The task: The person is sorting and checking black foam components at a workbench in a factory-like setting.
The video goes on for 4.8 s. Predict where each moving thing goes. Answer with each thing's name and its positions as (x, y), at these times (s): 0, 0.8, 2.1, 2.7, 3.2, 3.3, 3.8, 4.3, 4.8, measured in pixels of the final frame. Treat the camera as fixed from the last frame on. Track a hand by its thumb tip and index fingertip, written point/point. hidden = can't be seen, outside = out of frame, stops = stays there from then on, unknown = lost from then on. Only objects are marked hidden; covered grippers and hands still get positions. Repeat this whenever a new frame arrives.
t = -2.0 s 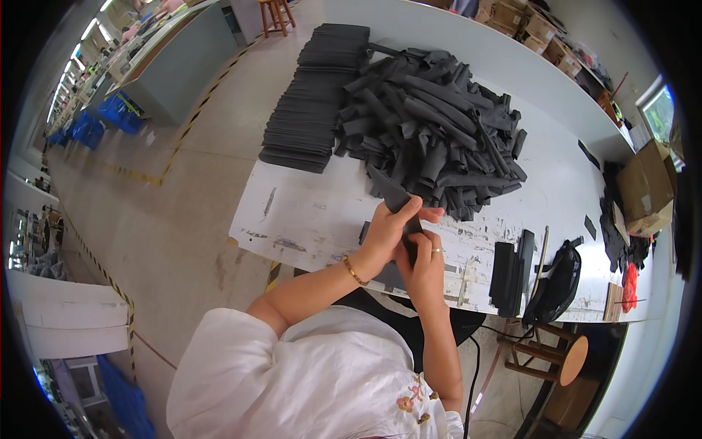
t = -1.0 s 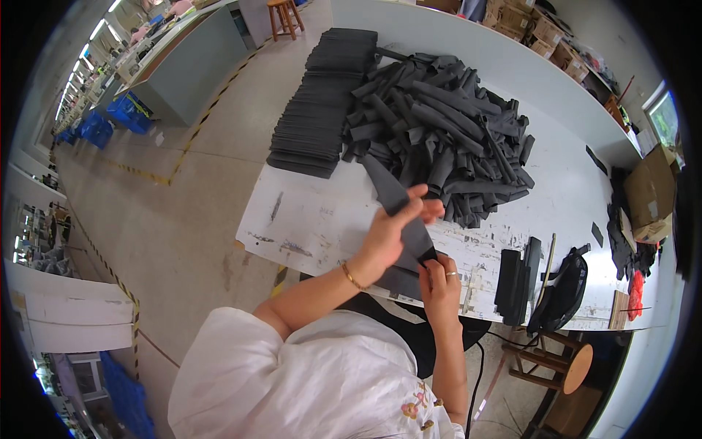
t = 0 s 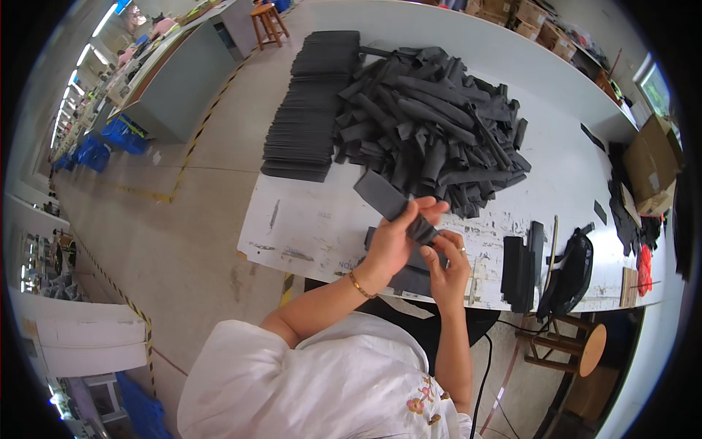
black fabric sleeve: (395, 206) (411, 234) (398, 275) (405, 278) stops
black fabric sleeve: (434, 162) (434, 162) (434, 162) (434, 162) (434, 162) (434, 162) (434, 162) (435, 180) (418, 187)
flat black foam strip: hidden hidden hidden hidden hidden (512, 266) (512, 261) (479, 276) (479, 284)
left hand: (411, 201)/(431, 201) (387, 204)/(399, 197) (371, 263)/(369, 260) (403, 267)/(416, 245) (403, 258)/(420, 240) (406, 257)/(420, 241) (427, 154)/(425, 157) (420, 180)/(423, 182) (416, 190)/(421, 185)
right hand: (423, 249)/(432, 245) (442, 258)/(446, 261) (430, 282)/(440, 280) (445, 263)/(451, 265) (448, 252)/(451, 254) (455, 254)/(458, 255) (495, 266)/(509, 260) (472, 288)/(486, 274) (475, 288)/(477, 287)

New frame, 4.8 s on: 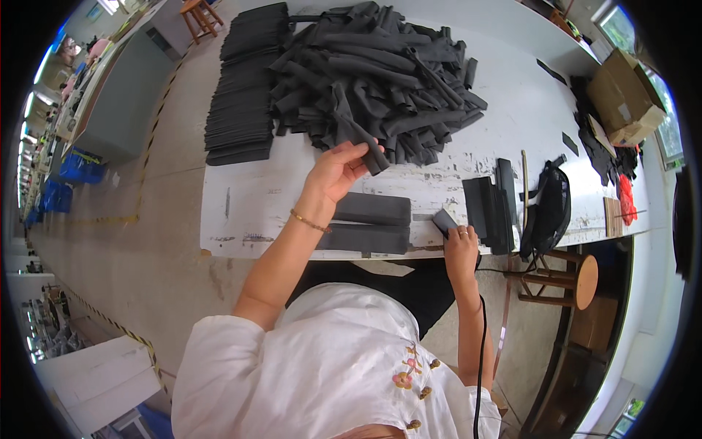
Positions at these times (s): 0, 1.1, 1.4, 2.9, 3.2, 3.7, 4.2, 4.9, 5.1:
black fabric sleeve: (360, 140) (342, 148) (349, 153) (327, 166) (324, 167) (324, 168) (352, 184) (352, 237) (355, 237)
flat black foam strip: (452, 232) (402, 204) (418, 202) hidden hidden hidden hidden hidden hidden
left hand: (362, 145)/(367, 139) (361, 147)/(362, 143) (369, 155)/(368, 149) (364, 165)/(384, 164) (364, 168)/(382, 166) (351, 159)/(378, 152) (313, 156)/(335, 147) (332, 231)/(320, 229) (335, 231)/(321, 224)
right hand: (450, 236)/(451, 234) (395, 208)/(401, 187) (404, 196)/(406, 182) (391, 209)/(393, 207) (387, 208)/(389, 203) (379, 202)/(389, 202) (405, 200)/(411, 201) (396, 236)/(406, 234) (396, 234)/(407, 231)

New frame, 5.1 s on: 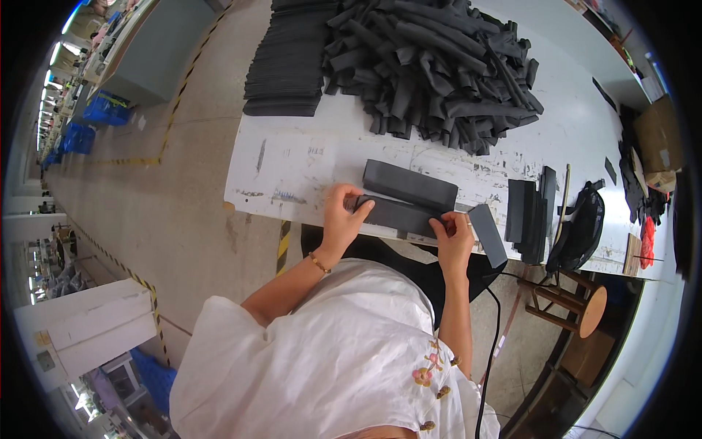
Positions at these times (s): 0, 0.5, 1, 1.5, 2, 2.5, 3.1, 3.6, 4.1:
black fabric sleeve: (401, 98) (401, 98) (423, 81) (401, 86) (420, 110) (399, 105) (394, 131) (395, 140) (392, 138)
flat black foam strip: (488, 235) (489, 229) (484, 228) (473, 199) (484, 197) (457, 185) (429, 190) hidden hidden
left hand: (372, 205)/(358, 195) (396, 103)/(391, 104) (421, 81)/(424, 85) (413, 106)/(425, 104) (428, 125)/(436, 125) (436, 141)/(434, 121) (422, 132)/(431, 135) (412, 133)/(432, 134) (406, 123)/(423, 121)
right hand: (434, 220)/(445, 219) (480, 228)/(493, 220) (481, 233)/(483, 229) (448, 204)/(471, 192) (455, 180)/(466, 164) (438, 176)/(461, 154) (427, 197)/(440, 181) (432, 193)/(436, 188) (447, 192)/(450, 187)

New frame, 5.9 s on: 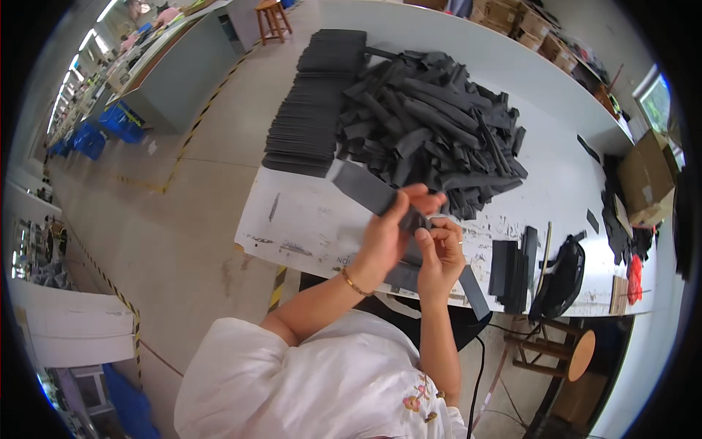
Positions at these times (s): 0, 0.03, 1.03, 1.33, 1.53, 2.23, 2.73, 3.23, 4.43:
black fabric sleeve: (381, 198) (382, 194) (418, 216) (406, 232) (406, 239) (434, 251) stops
black fabric sleeve: (412, 143) (412, 143) (412, 143) (412, 143) (412, 143) (415, 142) (404, 168) (397, 187) (399, 201)
flat black foam strip: (474, 292) (474, 292) (474, 292) (474, 292) (474, 292) (469, 280) (469, 250) (445, 247) (431, 245)
left hand: (396, 191)/(417, 187) (391, 187)/(412, 181) (367, 194)/(375, 196) (377, 226)/(366, 225) (379, 234)/(366, 231) (410, 128)/(403, 127) (406, 170)/(412, 171) (400, 184)/(405, 181) (424, 205)/(433, 207)
right hand: (424, 237)/(429, 239) (427, 234)/(431, 239) (436, 248)/(436, 250) (444, 255)/(452, 251) (441, 256)/(453, 252) (465, 288)/(472, 281) (454, 257)/(468, 254) (417, 255)/(431, 245) (424, 258)/(434, 244)

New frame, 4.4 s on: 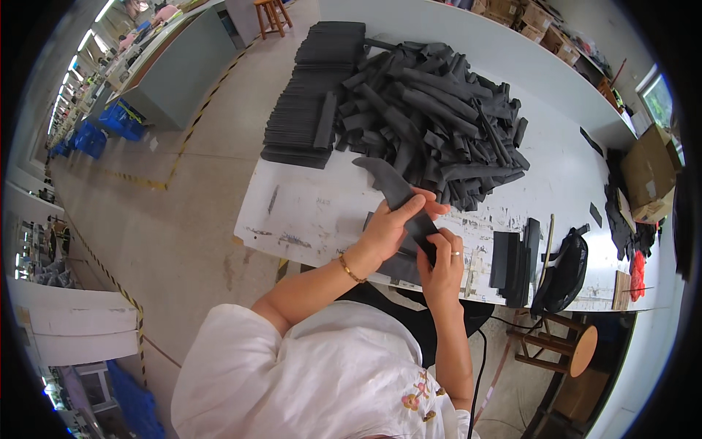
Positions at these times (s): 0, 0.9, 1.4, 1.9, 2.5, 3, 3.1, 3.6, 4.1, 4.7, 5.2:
black fabric sleeve: (396, 192) (394, 194) (395, 200) (393, 200) (399, 199) (402, 206) (407, 220) (394, 235) (400, 237) (390, 216) (403, 245)
left hand: (421, 196)/(430, 198) (403, 178)/(421, 179) (414, 201)/(431, 200) (415, 204)/(431, 203) (399, 179)/(423, 175) (417, 207)/(436, 211) (426, 228)/(441, 235) (403, 255)/(411, 266) (409, 253)/(416, 266) (404, 208)/(422, 212) (376, 221)/(379, 211)
right hand: (422, 250)/(433, 236) (427, 252)/(433, 246) (427, 249)/(430, 248) (425, 246)/(428, 245) (437, 240)/(440, 243) (463, 235)/(462, 230) (462, 230)/(469, 213) (451, 220)/(460, 209) (440, 218)/(440, 211) (420, 258)/(421, 252) (444, 263)/(443, 262)

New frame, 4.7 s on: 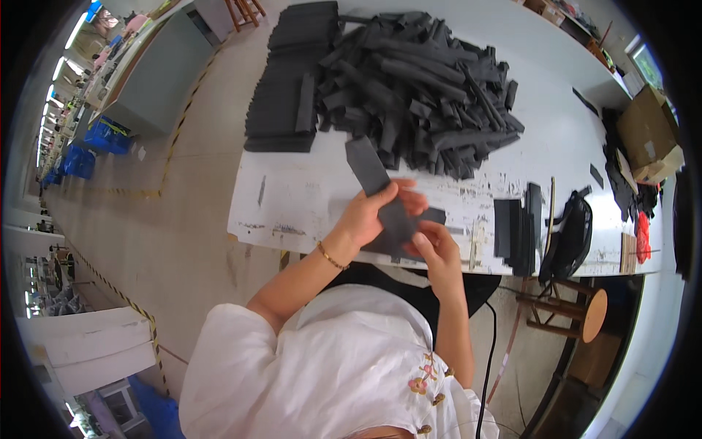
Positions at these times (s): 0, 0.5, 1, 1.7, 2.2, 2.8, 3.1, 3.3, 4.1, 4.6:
black fabric sleeve: (381, 192) (399, 221) (398, 244) stops
black fabric sleeve: (306, 102) (306, 102) (306, 102) (306, 102) (304, 96) (320, 115) (361, 150) (374, 156) (395, 170) (391, 171)
flat black foam strip: hidden (502, 228) (502, 228) (502, 228) (501, 224) (487, 224) (472, 267) (487, 264) (451, 234) (459, 232)
left hand: (395, 183)/(414, 185) (367, 199)/(369, 189) (362, 235)/(358, 225) (397, 220)/(396, 196) (308, 107)/(296, 104) (317, 120)/(323, 122) (358, 153)/(368, 151) (375, 159)/(383, 155) (401, 177)/(406, 168) (413, 194)/(403, 161)
right hand: (418, 234)/(418, 226) (443, 236)/(442, 234) (434, 253)/(443, 246) (391, 237)/(409, 209) (498, 231)/(509, 224) (483, 234)/(490, 224) (466, 276)/(475, 265) (490, 272)/(492, 266) (432, 227)/(439, 216) (432, 219)/(442, 205)

